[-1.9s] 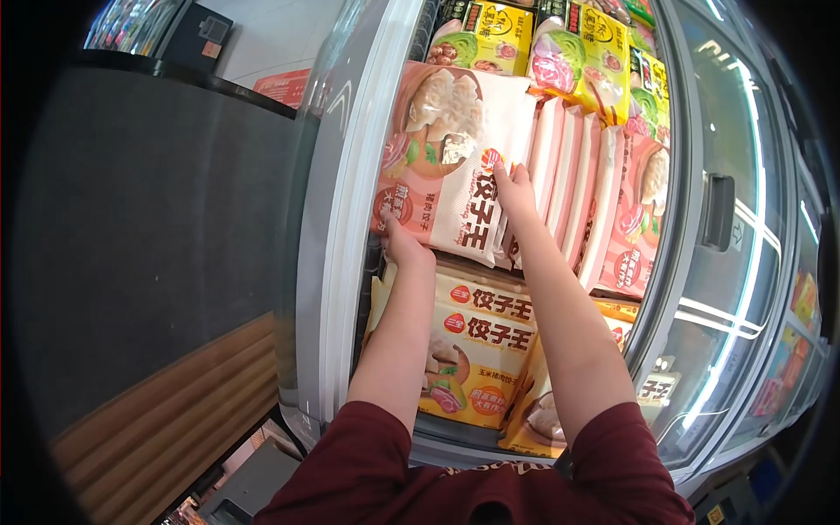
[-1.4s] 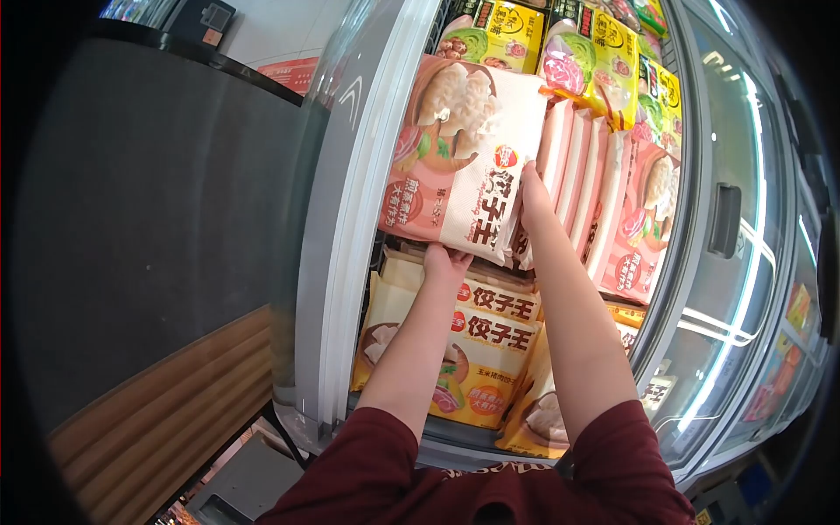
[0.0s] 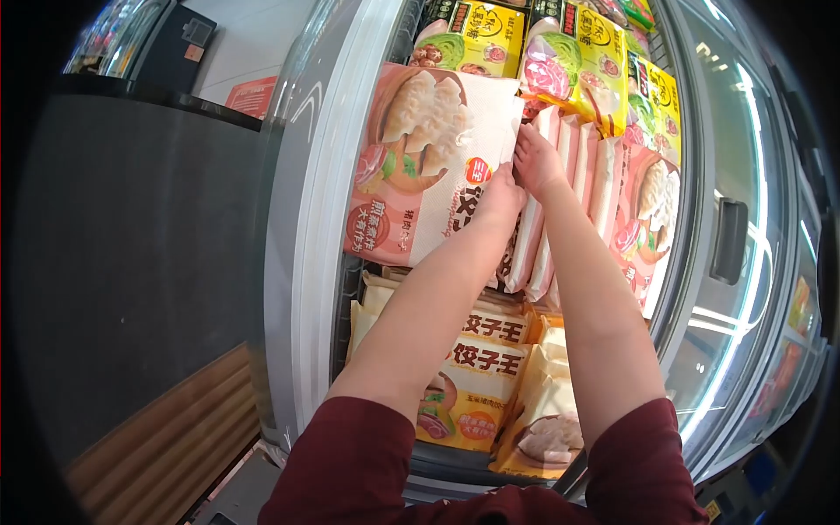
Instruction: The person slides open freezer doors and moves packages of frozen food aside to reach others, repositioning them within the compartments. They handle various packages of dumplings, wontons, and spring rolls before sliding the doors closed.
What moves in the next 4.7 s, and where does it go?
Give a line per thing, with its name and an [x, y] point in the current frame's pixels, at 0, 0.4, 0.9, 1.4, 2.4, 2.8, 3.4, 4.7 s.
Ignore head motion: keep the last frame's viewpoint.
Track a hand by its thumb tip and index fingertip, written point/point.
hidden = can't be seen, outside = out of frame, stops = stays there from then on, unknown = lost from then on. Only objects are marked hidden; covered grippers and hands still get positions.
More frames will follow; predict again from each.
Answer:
pink and white dumpling bag: [433, 168] [434, 169] [434, 172] [452, 177] [448, 175] [453, 238] stops
sliding glass freezer door with grey handle: [738, 260] [738, 260] [738, 260] [738, 260] [738, 260] [738, 260] [720, 290] [504, 246]
left hand: [497, 199]/[508, 178] [487, 222]/[503, 183] [439, 199]/[408, 168] [390, 192]/[356, 192] [368, 232]/[347, 232] [362, 492]/[353, 473] [304, 465]/[268, 442] [311, 467]/[291, 442]
right hand: [523, 122]/[510, 120] [503, 159]/[493, 167] [503, 174]/[510, 168] [508, 208]/[514, 199] [493, 216]/[518, 191] [734, 279]/[743, 275] [727, 248]/[729, 262] [345, 179]/[390, 154]

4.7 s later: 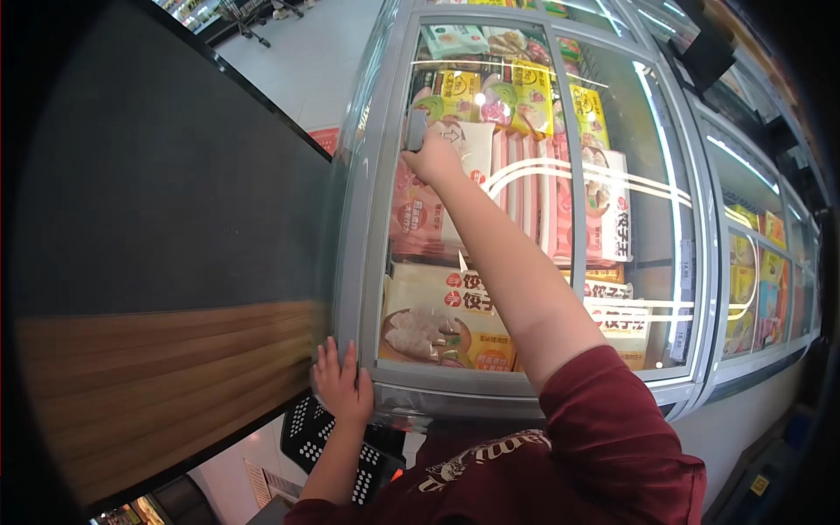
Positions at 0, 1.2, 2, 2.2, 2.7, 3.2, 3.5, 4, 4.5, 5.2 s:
sliding glass freezer door with grey handle: [479, 194] [471, 274] [471, 274] [471, 274] [471, 274] [471, 274] [471, 274] [471, 274] hidden hidden
black shopping basket with orange handle: [341, 446] [341, 446] [345, 459] [343, 468] [327, 468] [268, 448] [237, 421] [206, 378] [192, 327] [199, 258]
left hand: [364, 372]/[350, 344] [367, 468]/[347, 455] outside outside outside [281, 512]/[278, 510] [235, 486]/[232, 485] [183, 441]/[180, 440] [152, 382]/[150, 380] [147, 303]/[147, 297]
right hand: [402, 156]/[419, 148] [550, 425]/[571, 396] outside outside outside [278, 495]/[277, 493] [237, 472]/[237, 469] [190, 435]/[191, 434] [165, 381]/[166, 378] [154, 306]/[158, 304]

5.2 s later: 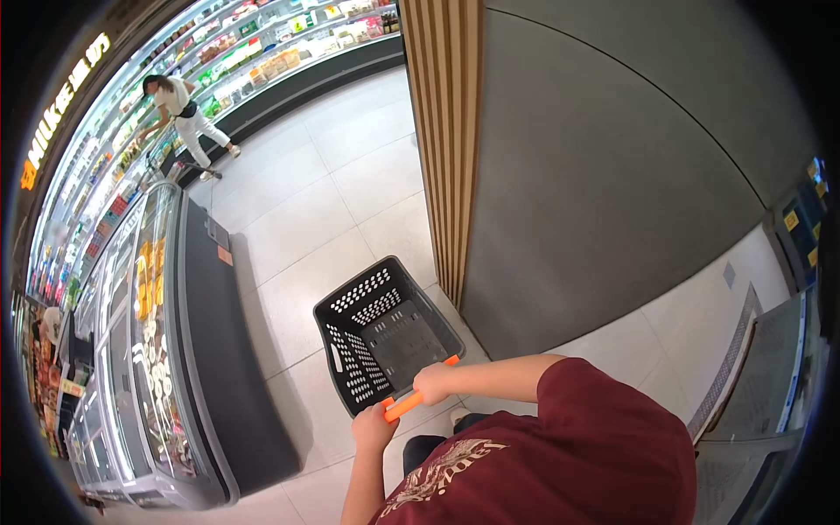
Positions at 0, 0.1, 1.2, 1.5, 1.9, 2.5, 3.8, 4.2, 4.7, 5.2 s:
black shopping basket with orange handle: [387, 335] [380, 310] [371, 139] [370, 125] [375, 111] [375, 95] [379, 97] [381, 97] [381, 97] [389, 97]
left hand: [395, 416]/[385, 412] [387, 384]/[377, 379] [365, 156]/[361, 155] [359, 138]/[356, 136] [356, 120]/[354, 119] [365, 101]/[360, 102] [362, 92]/[362, 93] [341, 88]/[342, 88] [345, 82]/[343, 78] [357, 76]/[356, 73]
right hand: [432, 398]/[430, 395] [423, 368]/[421, 364] [384, 152]/[385, 154] [377, 135]/[377, 136] [372, 119]/[373, 120] [379, 97]/[379, 98] [373, 92]/[374, 93] [366, 96]/[364, 97] [390, 102]/[390, 105] [402, 103]/[402, 106]

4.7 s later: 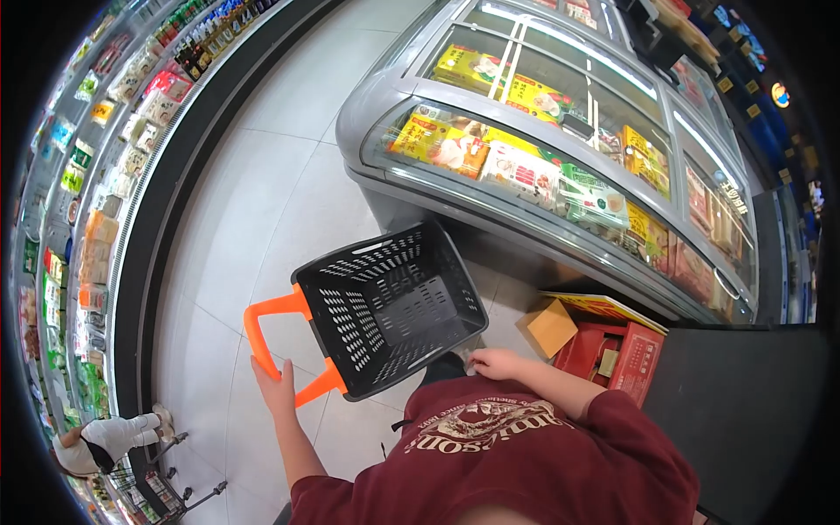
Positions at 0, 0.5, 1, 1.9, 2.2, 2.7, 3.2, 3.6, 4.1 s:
black shopping basket with orange handle: [390, 310] [419, 301] [415, 286] [508, 134] stops
wide sliding glass freezer door with arrow sticker: [551, 102] [551, 102] [551, 102] [557, 107] [563, 100] [573, 78] stops
light green wonton bag: [592, 198] [592, 198] [592, 198] [592, 198] [592, 198] [592, 198] [597, 193] [590, 219] [590, 214]
left hand: [274, 363]/[249, 350] [275, 308]/[260, 298] [257, 270]/[252, 268] [578, 119]/[575, 100] [577, 97]/[573, 80] [576, 66]/[571, 50] [587, 149]/[570, 143] [581, 187]/[568, 190] [581, 189]/[565, 191]
right hand: [474, 368]/[468, 362] [507, 357]/[502, 353] [606, 243]/[601, 235] [621, 159]/[626, 137] [621, 140]/[626, 112] [620, 104]/[624, 85] [612, 169]/[612, 160] [620, 204]/[620, 203] [614, 189]/[617, 197]

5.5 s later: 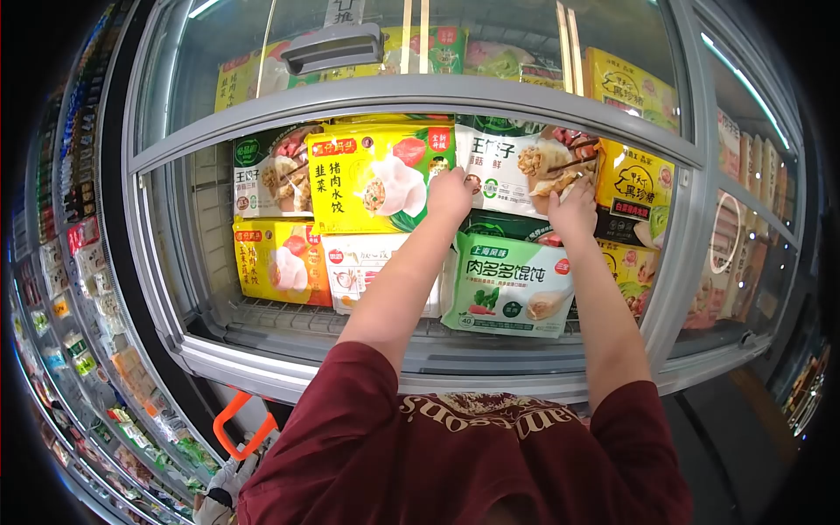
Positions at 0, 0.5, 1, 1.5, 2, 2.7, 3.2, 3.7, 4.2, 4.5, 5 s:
light green wonton bag: [509, 285] [509, 285] [509, 285] [510, 287] [517, 288] [411, 190] [391, 185] [397, 182] [486, 180] [532, 169] [538, 171]
left hand: [477, 181]/[460, 183] [479, 194]/[461, 194] [487, 182]/[465, 177] [476, 260]/[452, 239] [493, 283]/[483, 269] [328, 192]/[346, 180] [308, 181]/[324, 173] [311, 177]/[326, 167] [422, 149]/[429, 145] [495, 118]/[483, 120] [491, 125]/[470, 128]
right hand: [555, 194]/[588, 178] [551, 209]/[585, 190] [550, 206]/[584, 191] [521, 240]/[523, 222] [538, 271]/[547, 249] [559, 228]/[567, 245] [555, 248]/[561, 258] [566, 243]/[570, 247] [548, 261]/[565, 273] [533, 299]/[561, 314] [559, 270]/[580, 292]

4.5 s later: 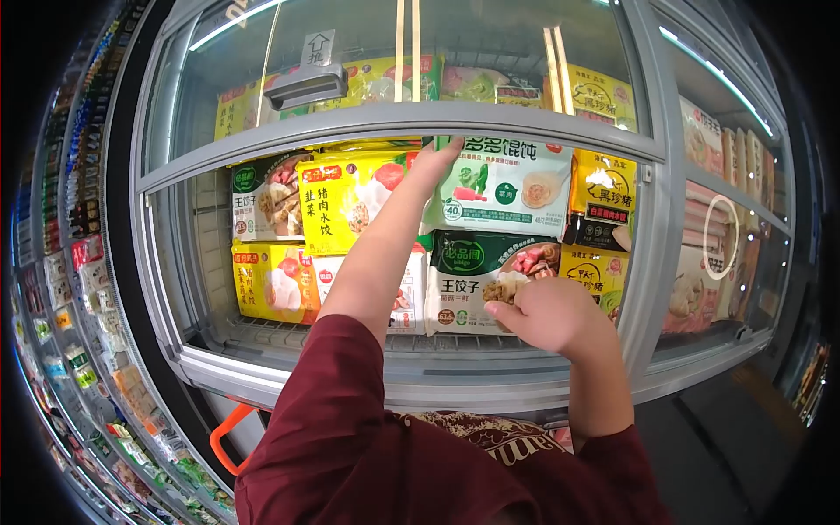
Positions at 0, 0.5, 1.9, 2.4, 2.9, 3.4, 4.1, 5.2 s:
light green wonton bag: [499, 184] [505, 185] [469, 184] stops
yellow and green dumpling bag: [357, 202] [357, 202] [336, 200] [332, 199] [277, 216] [230, 254] [331, 191] [340, 205]
left hand: [463, 139]/[455, 142] [461, 146]/[444, 150] [324, 215]/[317, 214] [313, 207]/[314, 194] [240, 239]/[248, 215] [185, 287]/[187, 262] [311, 196]/[325, 185] [254, 133]/[271, 125]
right hand: [494, 302]/[527, 317] [520, 274]/[547, 296] [387, 204]/[421, 179] [401, 197]/[428, 179] [406, 195]/[425, 179] [393, 242]/[395, 200] [387, 173]/[413, 151] [380, 237]/[407, 203]

